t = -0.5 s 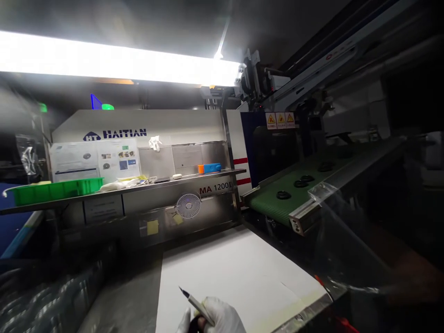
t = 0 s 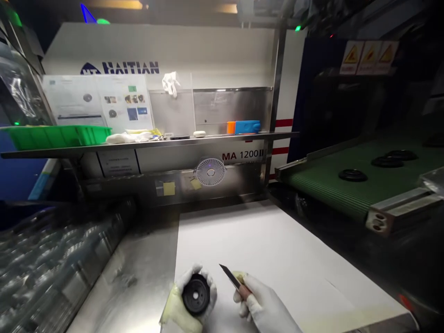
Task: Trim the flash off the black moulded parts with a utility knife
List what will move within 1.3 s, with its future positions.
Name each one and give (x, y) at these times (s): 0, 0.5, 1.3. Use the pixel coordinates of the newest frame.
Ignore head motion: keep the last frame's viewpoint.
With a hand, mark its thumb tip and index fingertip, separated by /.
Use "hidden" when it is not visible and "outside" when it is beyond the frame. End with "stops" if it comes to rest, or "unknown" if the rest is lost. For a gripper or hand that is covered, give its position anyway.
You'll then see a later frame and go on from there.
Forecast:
utility knife: (237, 283) (219, 296) (218, 316)
right hand: (239, 287)/(234, 294) (220, 292)/(220, 305) (219, 309)/(217, 319)

